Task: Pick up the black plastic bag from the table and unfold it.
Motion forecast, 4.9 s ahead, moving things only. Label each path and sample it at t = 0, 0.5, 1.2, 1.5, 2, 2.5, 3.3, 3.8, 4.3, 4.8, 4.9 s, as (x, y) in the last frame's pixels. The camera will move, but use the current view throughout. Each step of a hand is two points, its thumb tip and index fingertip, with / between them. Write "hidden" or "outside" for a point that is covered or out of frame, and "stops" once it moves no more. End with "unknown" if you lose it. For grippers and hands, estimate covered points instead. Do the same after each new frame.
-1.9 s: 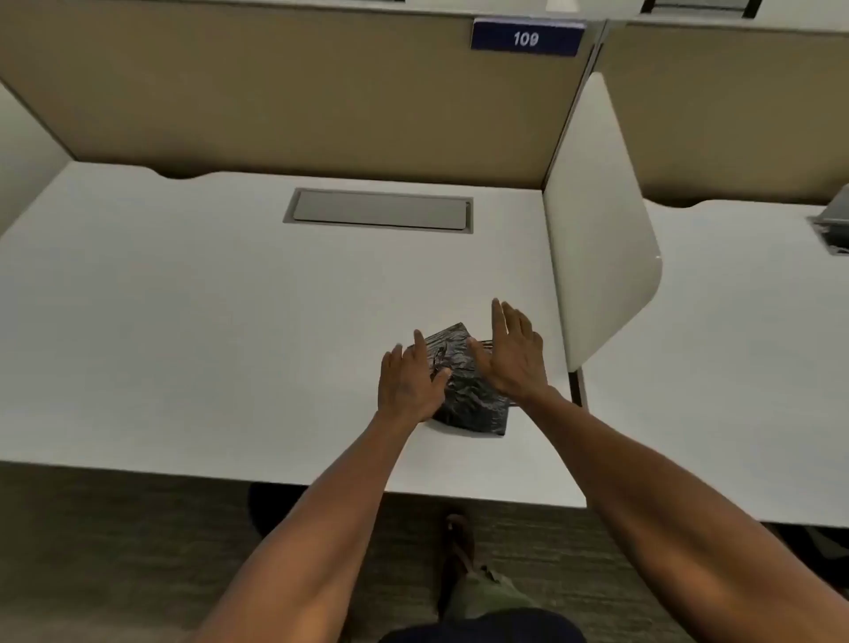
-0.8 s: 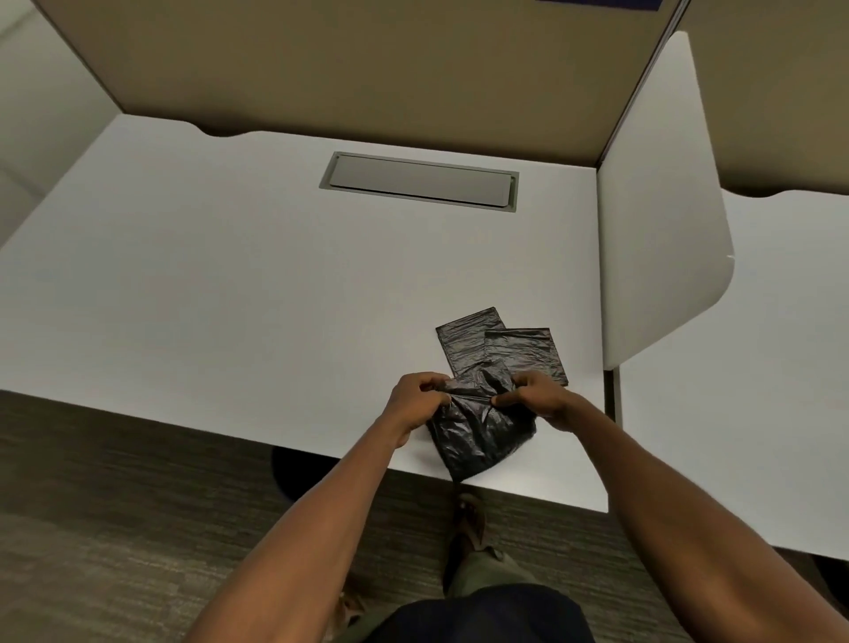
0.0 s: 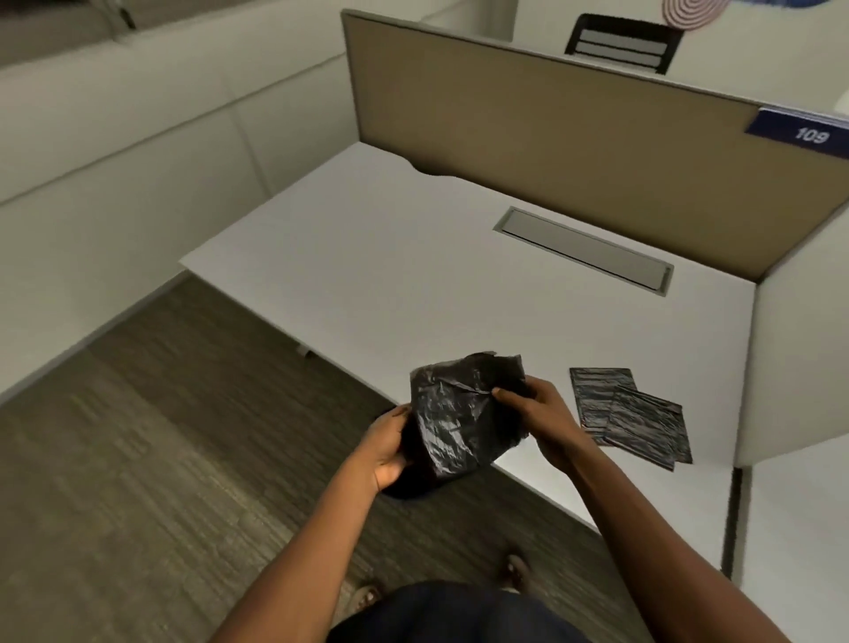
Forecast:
black plastic bag: (464, 416) (352, 436) (275, 492) (276, 544) (252, 592) outside (159, 594) (198, 591) (206, 616) (252, 618) (261, 633)
left hand: (425, 411)/(438, 412) (338, 467)/(349, 449) (330, 530)/(339, 545) (290, 527)/(303, 528) (295, 554)/(306, 532) (206, 527)/(212, 531) (216, 604)/(218, 577) (165, 532)/(176, 556) (209, 528)/(205, 476) (214, 523)/(229, 501) (230, 549)/(250, 526)
right hand: (497, 390)/(490, 384) (390, 399)/(374, 384) (379, 430)/(363, 409) (370, 433)/(354, 421) (261, 615)/(283, 562) (328, 551)/(344, 557) (255, 493)/(261, 500) (313, 520)/(313, 548) (301, 539)/(272, 530) (387, 633)/(404, 565) outside/(409, 558)

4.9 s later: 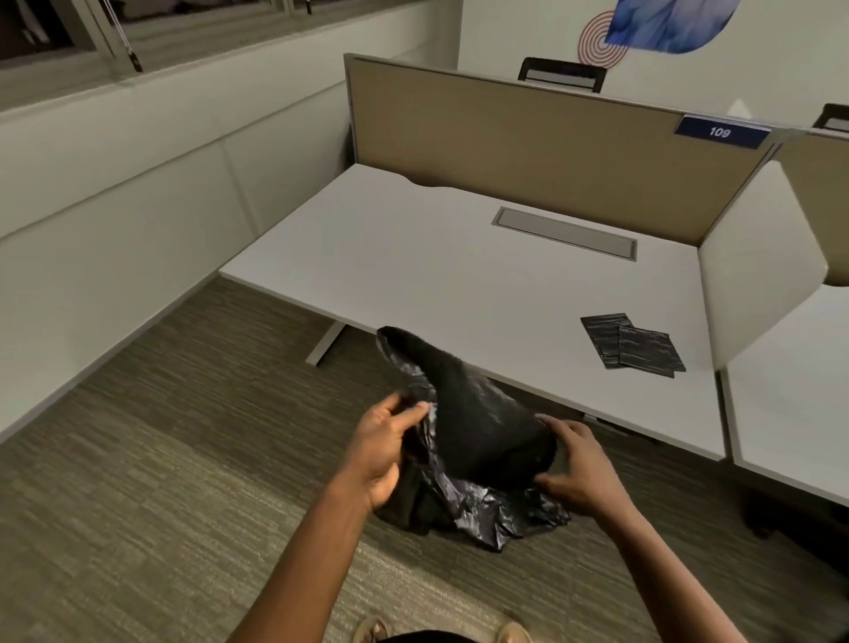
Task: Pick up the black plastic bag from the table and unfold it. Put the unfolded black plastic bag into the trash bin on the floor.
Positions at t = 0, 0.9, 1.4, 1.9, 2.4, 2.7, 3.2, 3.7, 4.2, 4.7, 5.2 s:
black plastic bag: (471, 448) (425, 518) (404, 511) (418, 465) (440, 433) (448, 394) (437, 427) (440, 438) (434, 430) (439, 418) (437, 416)
left hand: (426, 407)/(433, 394) (385, 431)/(397, 436) (346, 429)/(350, 438) (363, 399)/(368, 402) (401, 372)/(405, 367) (413, 371)/(416, 360) (400, 419)/(406, 409) (406, 423)/(405, 415) (407, 402)/(409, 404) (412, 390)/(413, 391) (406, 393)/(408, 394)
right hand: (530, 482)/(532, 419) (453, 462)/(453, 462) (477, 412)/(471, 415) (474, 411)/(479, 404) (485, 400)/(482, 398) (487, 395)/(482, 388) (465, 435)/(464, 429) (463, 405)/(464, 406) (457, 412)/(445, 407) (455, 397)/(446, 385) (443, 389)/(449, 389)

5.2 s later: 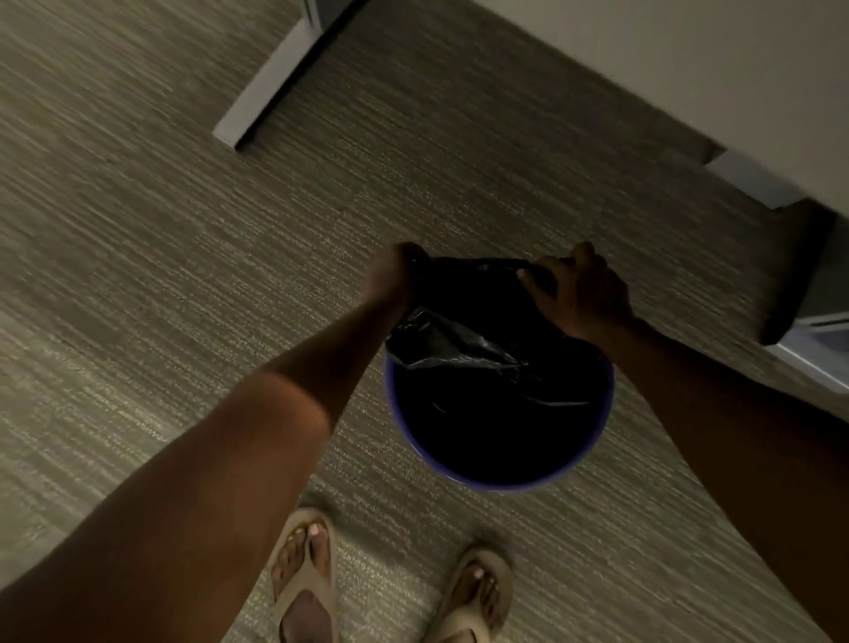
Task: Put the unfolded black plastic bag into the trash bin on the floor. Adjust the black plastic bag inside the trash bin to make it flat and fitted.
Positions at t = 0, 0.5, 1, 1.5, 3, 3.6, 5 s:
black plastic bag: (494, 338) (495, 337) (505, 349) (502, 352) (498, 363) (502, 366) (494, 366)
left hand: (422, 266)/(426, 266) (382, 286)/(381, 285) (439, 389)/(432, 368) (399, 413)/(400, 401) (384, 417)/(387, 410) (415, 473)/(394, 438) (452, 453)/(440, 425)
right hand: (524, 273)/(534, 268) (571, 294)/(577, 277) (564, 378)/(598, 354) (570, 426)/(560, 401) (601, 428)/(591, 419) (577, 464)/(580, 460) (532, 427)/(540, 349)

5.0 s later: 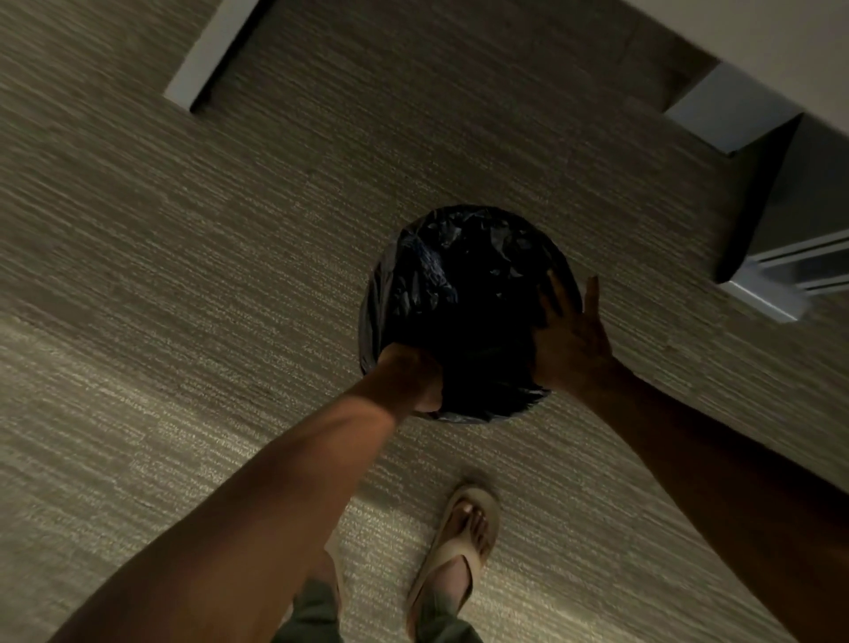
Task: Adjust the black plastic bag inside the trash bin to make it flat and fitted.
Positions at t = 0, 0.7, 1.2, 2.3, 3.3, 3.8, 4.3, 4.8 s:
black plastic bag: (470, 312) (474, 312) (472, 307) (466, 303) (473, 312) (431, 292) (289, 194) (274, 183)
round blue trash bin: (470, 316) (470, 316) (470, 316) (470, 316) (474, 314) (429, 294) (288, 196) (276, 186)
right hand: (507, 365)/(511, 293) (464, 388)/(489, 396) (502, 330)/(504, 307) (514, 328)/(543, 274) (558, 368)/(547, 359) (521, 333)/(513, 326) (381, 233)/(386, 239) (376, 206)/(412, 211)

